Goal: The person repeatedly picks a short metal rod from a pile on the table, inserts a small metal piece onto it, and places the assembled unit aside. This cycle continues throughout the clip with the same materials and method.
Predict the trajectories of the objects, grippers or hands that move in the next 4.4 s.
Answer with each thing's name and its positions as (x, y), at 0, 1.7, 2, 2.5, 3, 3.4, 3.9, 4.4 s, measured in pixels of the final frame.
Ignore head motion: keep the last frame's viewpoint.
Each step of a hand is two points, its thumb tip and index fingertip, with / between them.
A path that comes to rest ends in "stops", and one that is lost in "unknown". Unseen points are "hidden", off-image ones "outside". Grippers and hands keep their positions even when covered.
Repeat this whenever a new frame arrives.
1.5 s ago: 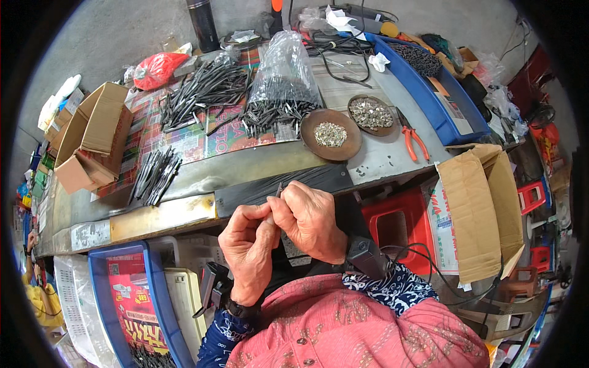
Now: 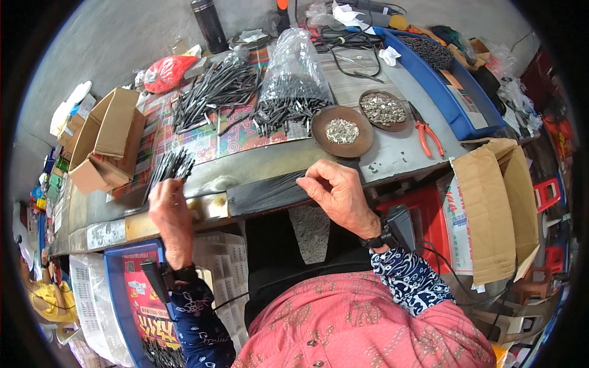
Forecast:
thin dark metal rod: hidden (234, 124) (230, 132) (252, 183) (288, 202) (300, 226) (299, 230) (296, 231)
left hand: (179, 186)/(179, 183) (220, 132)/(220, 130) (216, 135)/(213, 133) (243, 186)/(241, 176) (291, 198)/(286, 190) (303, 216)/(298, 210) (300, 215)/(295, 209) (295, 216)/(291, 210)
right hand: (300, 181)/(312, 181) (343, 160)/(347, 154) (345, 158)/(347, 156) (334, 167)/(338, 164) (305, 195)/(305, 186) (301, 199)/(302, 193) (298, 204)/(303, 195) (295, 205)/(297, 197)

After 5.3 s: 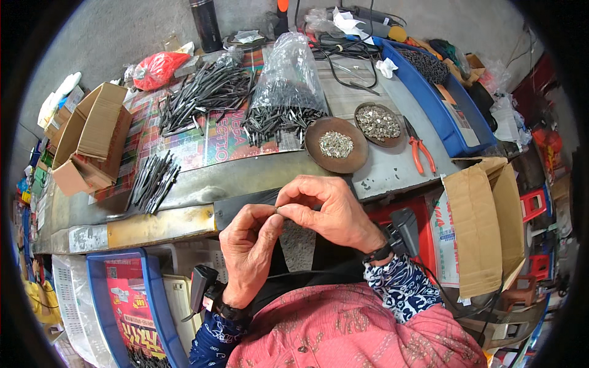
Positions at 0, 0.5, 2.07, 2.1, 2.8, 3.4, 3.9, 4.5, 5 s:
red-handled pliers: (415, 143) (415, 143) (415, 143) (415, 143) (415, 143) (415, 143) (415, 143) (419, 142) (309, 190)
thin dark metal rod: (276, 213) (261, 207) (283, 227) (283, 227) (286, 234) (294, 237) (272, 205) (272, 193) (281, 191)
short dark metal tip piece: hidden hidden (293, 222) (294, 222) (290, 229) (297, 235) (275, 196) (273, 184) (283, 187)
left hand: (279, 217)/(279, 216) (261, 211)/(259, 216) (278, 231)/(281, 230) (279, 232)/(282, 231) (284, 238)/(286, 238) (294, 240)/(293, 241) (274, 211)/(275, 210) (273, 197)/(275, 194) (279, 196)/(276, 198)
right hand: (285, 211)/(283, 205) (294, 122)/(296, 124) (293, 215)/(292, 210) (295, 213)/(294, 208) (289, 216)/(289, 214) (293, 223)/(296, 224) (394, 142)/(401, 137) (417, 145)/(428, 138) (313, 203)/(317, 187)

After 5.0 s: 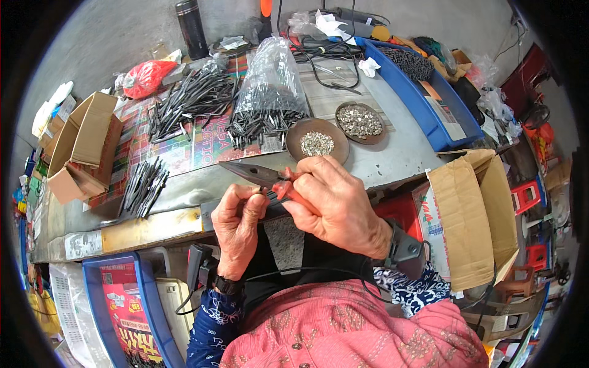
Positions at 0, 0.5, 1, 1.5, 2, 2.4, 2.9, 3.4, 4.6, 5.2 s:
red-handled pliers: (281, 186) (287, 182) (403, 130) (398, 137) stops
thin dark metal rod: (263, 191) (266, 193) (257, 191) (268, 200) (272, 202) (274, 204) (275, 214) (276, 220) (267, 212) (262, 213)
short dark metal tip piece: (265, 188) (269, 186) (259, 183) (273, 190) (276, 189) (278, 188) (279, 198) (280, 203) (270, 200) (266, 202)
left hand: (261, 196)/(259, 198) (265, 197)/(262, 198) (258, 193)/(261, 193) (264, 205)/(263, 197) (267, 211)/(267, 201) (270, 213)/(270, 205) (269, 225)/(269, 215) (269, 231)/(271, 220) (262, 228)/(262, 218) (256, 230)/(257, 219)
right hand: (292, 200)/(295, 185) (300, 199)/(299, 183) (398, 135)/(407, 141) (374, 144)/(384, 132) (363, 145)/(367, 138) (319, 186)/(321, 182) (282, 225)/(284, 214) (278, 228)/(285, 215) (265, 221)/(275, 217) (256, 222)/(268, 170)

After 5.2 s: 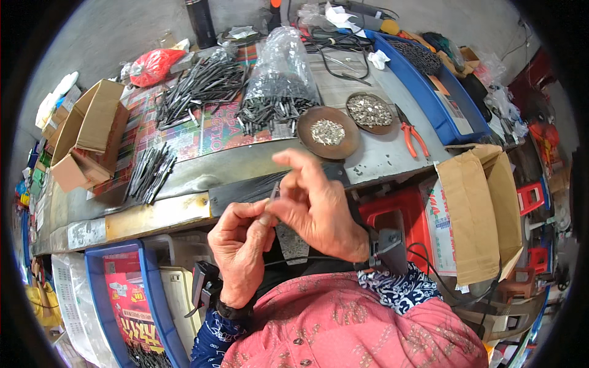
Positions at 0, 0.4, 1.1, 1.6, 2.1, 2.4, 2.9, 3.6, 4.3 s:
thin dark metal rod: (273, 198) (270, 202) (232, 205) (269, 175) (266, 200) (271, 200) (242, 210) (151, 168) hidden
short dark metal tip piece: (277, 187) (275, 189) (239, 198) (275, 169) (271, 188) (274, 190) hidden hidden hidden
left hand: (266, 215)/(268, 204) (264, 218)/(266, 207) (220, 220)/(224, 211) (257, 193)/(262, 184) (256, 213)/(260, 203) (264, 222)/(264, 210) (236, 216)/(236, 209) (153, 178)/(153, 174) (178, 131)/(176, 130)
right hand: (267, 207)/(280, 155) (264, 211)/(281, 207) (292, 172)/(307, 179) (286, 176)/(301, 178) (262, 213)/(276, 204) (263, 211)/(277, 211) (261, 219)/(277, 213) (321, 161)/(328, 143) (326, 163)/(327, 154)

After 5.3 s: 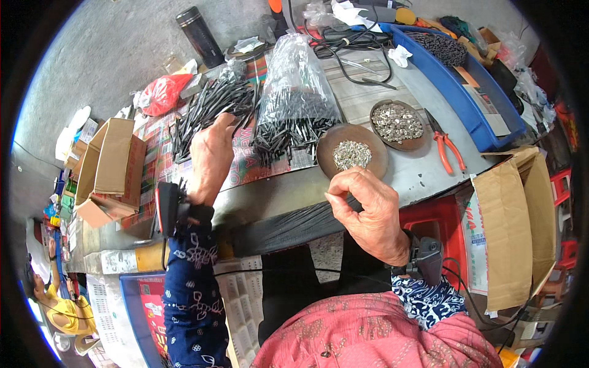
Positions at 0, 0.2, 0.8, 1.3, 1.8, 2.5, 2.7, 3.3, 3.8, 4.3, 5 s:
thin dark metal rod: (236, 127) (248, 145) (293, 246) (299, 255) (298, 253) (300, 248) (302, 248) (311, 238) (301, 225) (304, 228) (294, 230)
left hand: (229, 128)/(232, 122) (244, 150)/(257, 144) (298, 266)/(282, 234) (302, 272)/(300, 239) (301, 266)/(295, 237) (303, 268)/(300, 235) (303, 267)/(302, 236) (313, 243)/(311, 235) (298, 229)/(298, 232) (303, 230)/(296, 238) (292, 233)/(288, 242)
right hand: (331, 197)/(336, 191) (328, 205)/(335, 201) (318, 238)/(306, 232) (318, 243)/(312, 238) (313, 240)/(310, 236) (309, 233)/(308, 219) (311, 234)/(307, 224) (320, 239)/(318, 229) (393, 154)/(397, 144) (314, 145)/(317, 141) (312, 156)/(318, 149)

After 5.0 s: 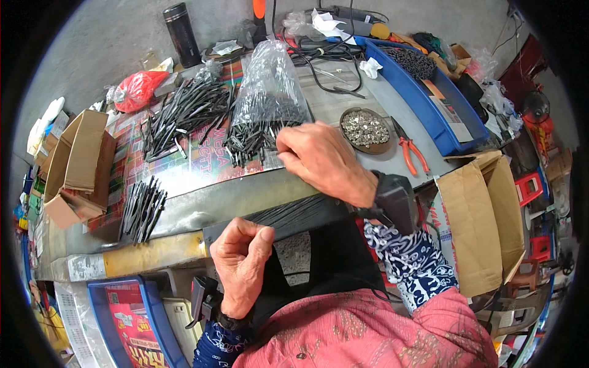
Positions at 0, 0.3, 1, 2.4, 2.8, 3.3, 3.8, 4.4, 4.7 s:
red-handled pliers: (406, 144) (406, 144) (406, 144) (406, 144) (406, 144) (404, 143) (407, 141) (333, 200) (385, 193)
thin dark metal rod: (271, 227) (274, 230) (290, 251) (298, 255) (298, 245) (286, 216) (291, 204) stops
short dark metal tip piece: hidden (283, 227) (299, 248) (300, 249) (300, 241) (290, 205) (293, 196) (294, 199) (295, 200)
left hand: (269, 229)/(264, 239) (271, 235)/(271, 240) (286, 254)/(289, 256) (295, 256)/(295, 259) (296, 247)/(295, 249) (287, 223)/(287, 215) (293, 209)/(292, 199) (290, 211)/(292, 210) (291, 212)/(293, 209)
right hand: (286, 156)/(292, 150) (295, 228)/(295, 218) (305, 238)/(302, 233) (302, 239)/(301, 235) (301, 232)/(301, 226) (395, 151)/(408, 137) (405, 145)/(416, 136) (333, 215)/(348, 201) (377, 213)/(384, 205)

